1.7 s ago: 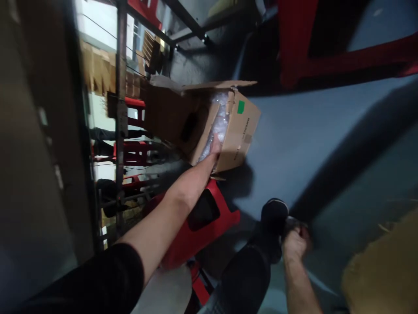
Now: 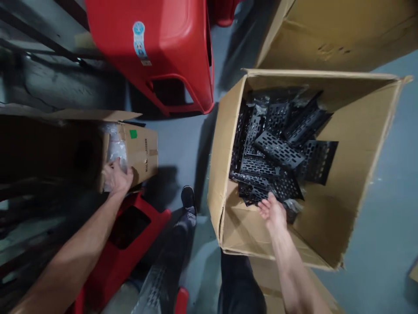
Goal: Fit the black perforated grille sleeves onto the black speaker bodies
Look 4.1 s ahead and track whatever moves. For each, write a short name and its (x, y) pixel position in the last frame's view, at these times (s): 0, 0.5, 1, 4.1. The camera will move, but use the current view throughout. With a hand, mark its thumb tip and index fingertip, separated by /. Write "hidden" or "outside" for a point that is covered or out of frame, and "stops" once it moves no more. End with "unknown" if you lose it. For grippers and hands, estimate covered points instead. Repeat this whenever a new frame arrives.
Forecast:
stack of black perforated grilles: (256, 192) (255, 194) (267, 206) hidden
left hand: (133, 162)/(127, 158) (256, 199)/(259, 194) (271, 202)/(265, 200) unknown
right hand: (268, 190)/(268, 198) (262, 179)/(267, 179) unknown

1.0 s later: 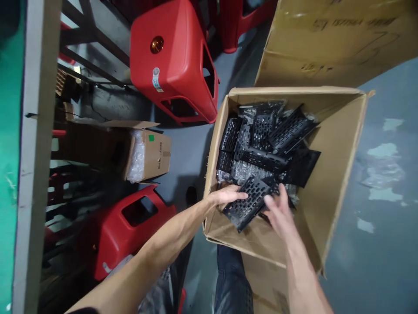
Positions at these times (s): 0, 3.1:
stack of black perforated grilles: (247, 202) outside
left hand: (248, 198)/(247, 197) outside

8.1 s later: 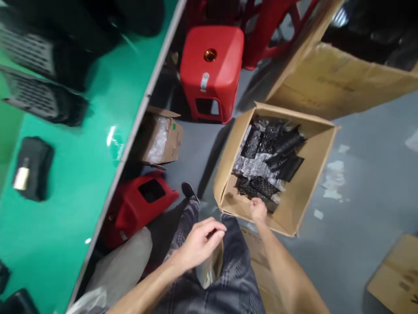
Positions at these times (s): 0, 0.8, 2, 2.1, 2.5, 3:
stack of black perforated grilles: (246, 186) (238, 192) (239, 193) (235, 193) (245, 202) (233, 213)
loose clear plastic wrapper: hidden (276, 186) (276, 186) (276, 186) (278, 178) (253, 169)
left hand: (223, 232)/(227, 234) (241, 193)/(236, 189) (235, 198)/(236, 184) (232, 197)/(232, 181) (240, 200)/(238, 188) (234, 207)/(233, 197)
right hand: (251, 197)/(253, 197) (254, 196)/(258, 187) unknown

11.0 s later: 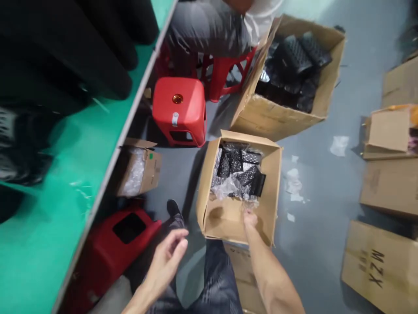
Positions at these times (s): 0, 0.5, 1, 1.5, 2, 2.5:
stack of black perforated grilles: (251, 181) (251, 176) (253, 172) (232, 187) (226, 183) (218, 184)
right hand: (240, 201)/(245, 198) (246, 179)/(249, 180) unknown

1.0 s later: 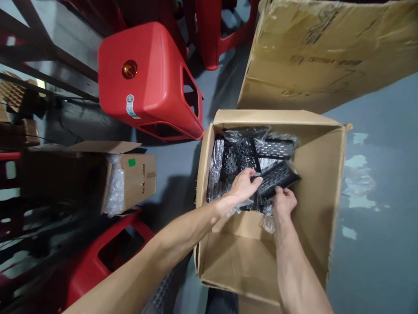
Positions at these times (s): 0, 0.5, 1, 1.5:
stack of black perforated grilles: (274, 179) (232, 217) (220, 211) (201, 220)
left hand: (263, 182)/(257, 174) (232, 208)/(229, 196) (221, 214)/(218, 200) (199, 228)/(201, 212)

